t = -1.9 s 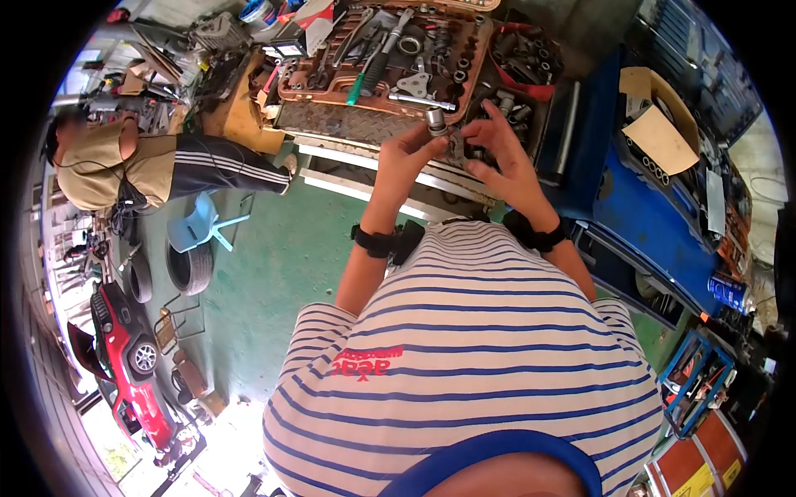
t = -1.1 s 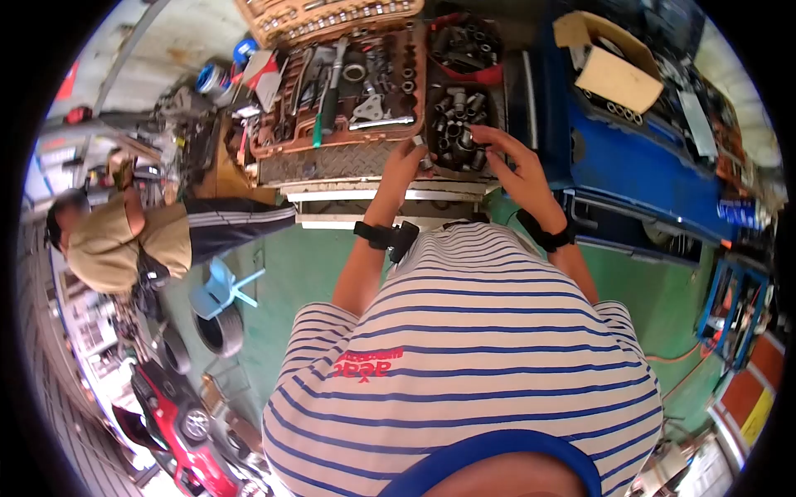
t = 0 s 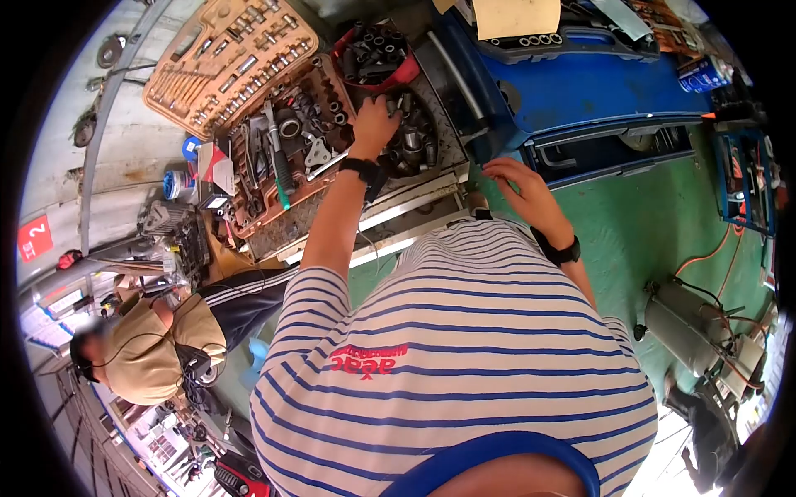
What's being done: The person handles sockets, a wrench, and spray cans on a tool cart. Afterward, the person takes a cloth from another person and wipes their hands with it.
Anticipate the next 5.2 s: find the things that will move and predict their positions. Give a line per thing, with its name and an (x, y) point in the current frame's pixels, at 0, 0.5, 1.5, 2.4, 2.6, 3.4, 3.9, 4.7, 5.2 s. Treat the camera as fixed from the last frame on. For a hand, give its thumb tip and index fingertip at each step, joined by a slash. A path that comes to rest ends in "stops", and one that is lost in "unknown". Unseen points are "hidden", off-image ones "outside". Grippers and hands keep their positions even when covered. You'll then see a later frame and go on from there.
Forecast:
large chrome socket: hidden hidden (367, 191) (368, 187) (367, 194) (378, 174) (390, 164) hidden hidden
dull steel socket: (392, 107) (382, 109) hidden (371, 172) (374, 179) (384, 161) hidden hidden hidden
left hand: (402, 115)/(384, 99) (390, 112)/(380, 105) (349, 173)/(368, 172) (359, 167)/(364, 148) (350, 172)/(368, 157) (358, 151)/(382, 135) (389, 148)/(389, 149) (411, 161)/(395, 127) (489, 121)/(484, 109)
right hand: (500, 179)/(488, 170) (496, 182)/(485, 175) (414, 158)/(405, 145) (410, 150)/(401, 132) (414, 160)/(401, 140) (397, 169)/(397, 140) (408, 151)/(405, 134) (525, 199)/(515, 192) (663, 61)/(665, 42)

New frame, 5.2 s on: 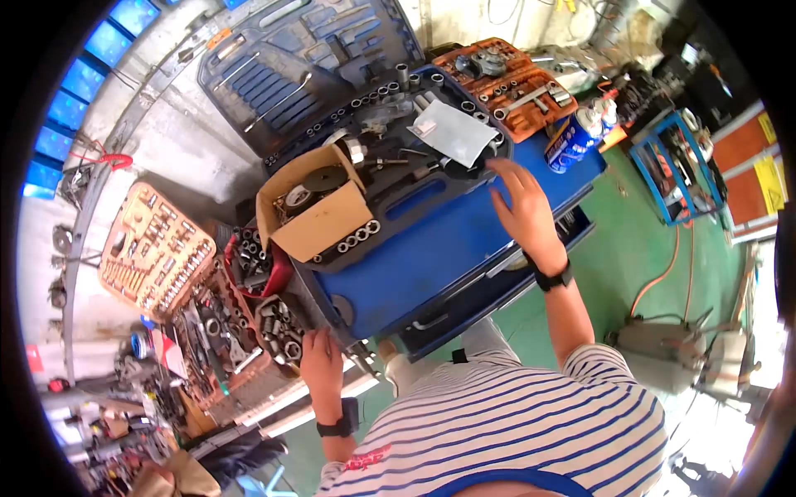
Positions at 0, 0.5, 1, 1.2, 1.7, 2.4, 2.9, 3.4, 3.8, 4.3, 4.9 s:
blue and yellow spray can with red straw: (595, 125) (595, 125) (595, 125) (596, 126) (581, 130) (571, 150) (570, 139) (573, 136) (584, 126) stops
blue and yellow spray can: (572, 139) (572, 139) (572, 139) (572, 139) (567, 137) (557, 124) stops
left hand: (331, 339)/(325, 327) (403, 338)/(398, 326) (483, 268)/(478, 251) (551, 220)/(534, 190) (591, 158)/(540, 152) (575, 154)/(547, 155) (571, 141)/(556, 155) (573, 140)/(559, 167) (594, 150)/(595, 160) (559, 87)/(549, 85) (562, 88)/(550, 84)
right hand: (495, 191)/(491, 165) (473, 151)/(465, 130) (615, 144)/(631, 132) (588, 144)/(599, 121) (589, 157)/(579, 126) (599, 148)/(577, 127) (570, 73)/(563, 75) (548, 87)/(540, 85) stops

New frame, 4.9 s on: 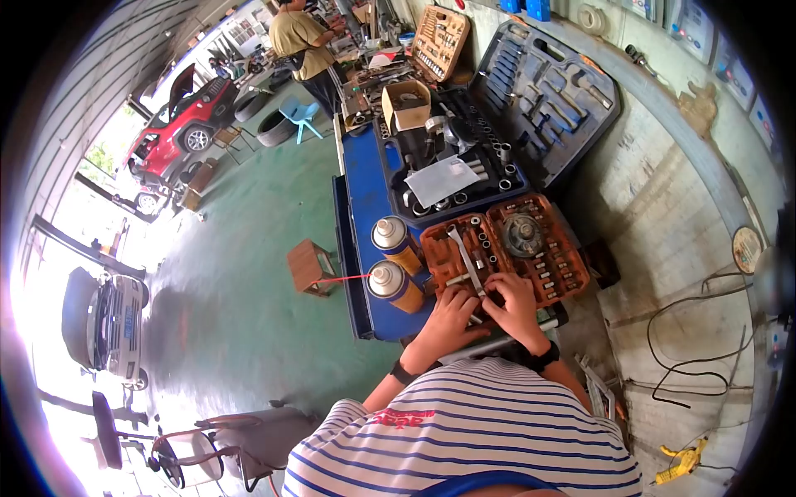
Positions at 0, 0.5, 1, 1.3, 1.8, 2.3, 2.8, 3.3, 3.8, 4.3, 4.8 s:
left hand: (485, 331)/(480, 300) (452, 303)/(449, 297) (436, 313)/(437, 304) (442, 311)/(446, 307) (447, 315)/(445, 316) (439, 299)/(442, 324) (471, 319)/(450, 303) (467, 322)/(453, 297) (458, 325)/(457, 312) (452, 293)/(455, 277) (445, 296)/(446, 284)
right hand: (482, 298)/(488, 291) (481, 301)/(485, 284) (459, 315)/(455, 304) (452, 326)/(451, 312) (460, 307)/(466, 322) (458, 306)/(469, 323) (481, 302)/(483, 288) (480, 324)/(469, 310) (487, 323)/(479, 314) (489, 307)/(482, 304) (483, 311)/(485, 292)

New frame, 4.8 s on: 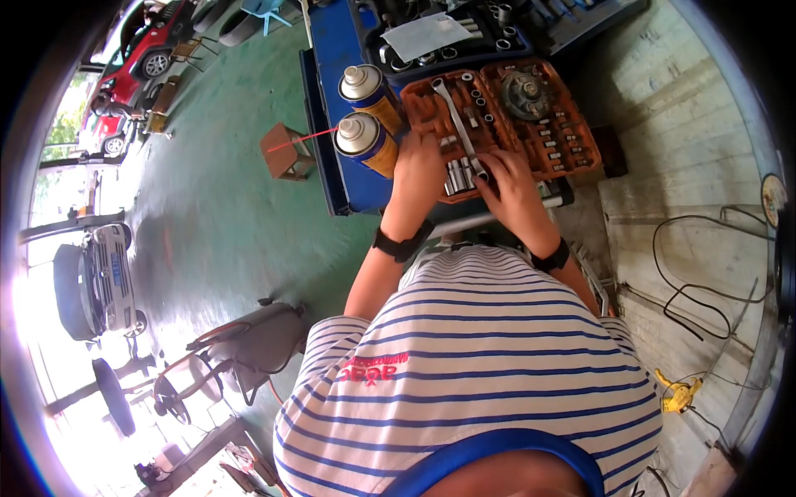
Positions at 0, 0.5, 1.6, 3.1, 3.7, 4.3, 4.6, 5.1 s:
silver ring wrench: (459, 125) (459, 126) (482, 113) (475, 119) stops
deep chrome socket: (448, 140) (451, 160) (480, 172) stops
left hand: (431, 158)/(432, 144) (440, 160)/(443, 154) (483, 181)/(477, 148) (480, 187)/(477, 152) (481, 188)/(476, 152) (478, 182)/(476, 149) (460, 140)/(460, 116) (457, 139)/(460, 121)
right hand: (479, 176)/(482, 153) (477, 168)/(472, 146) (517, 135)/(510, 124) (485, 144)/(480, 125) (483, 141)/(482, 127) (517, 162)/(506, 154) stops

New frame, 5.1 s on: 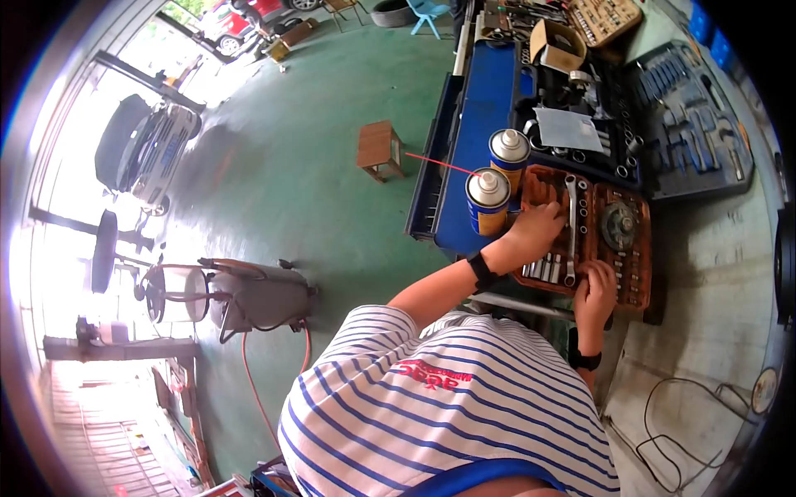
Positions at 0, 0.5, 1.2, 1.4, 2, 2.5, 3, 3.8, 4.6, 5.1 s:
small steel socket adapter: (558, 214) hidden hidden hidden (555, 266) (572, 252) (554, 257) (551, 225) (547, 220) hidden
left hand: (551, 234)/(561, 220) (551, 260)/(548, 250) (545, 261)/(536, 270) (542, 254)/(533, 272) (543, 257)/(538, 279) (540, 271)/(551, 248) (546, 263)/(553, 239) (549, 236)/(555, 225) (548, 230)/(553, 215) (540, 223)/(542, 214)
right hand: (588, 276)/(582, 269) (550, 269)/(555, 248) (558, 254)/(550, 254) (554, 254)/(548, 261) (559, 277)/(547, 276) (580, 262)/(583, 250) (558, 268)/(566, 258) (571, 262)/(574, 244) (571, 263)/(568, 252) (571, 266)/(569, 255)

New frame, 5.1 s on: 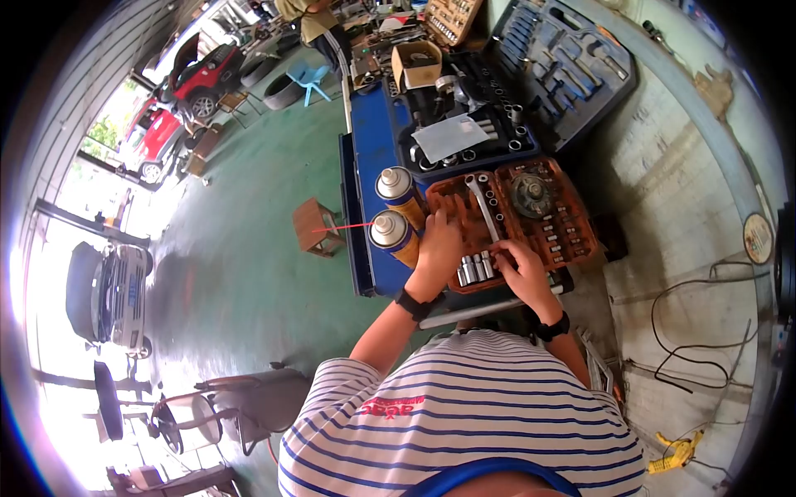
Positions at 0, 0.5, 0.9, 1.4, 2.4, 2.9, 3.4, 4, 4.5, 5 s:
left hand: (457, 232)/(455, 223) (452, 240)/(455, 229) (456, 242)/(456, 231) (456, 258)/(446, 229) (472, 257)/(467, 239) (489, 258)/(486, 234) (477, 264)/(475, 243) (410, 260)/(408, 249) (406, 245)/(367, 218) (406, 241)/(370, 216)
right hand: (499, 255)/(492, 246) (497, 259)/(493, 250) (519, 244)/(513, 235) (531, 236)/(541, 208) stops

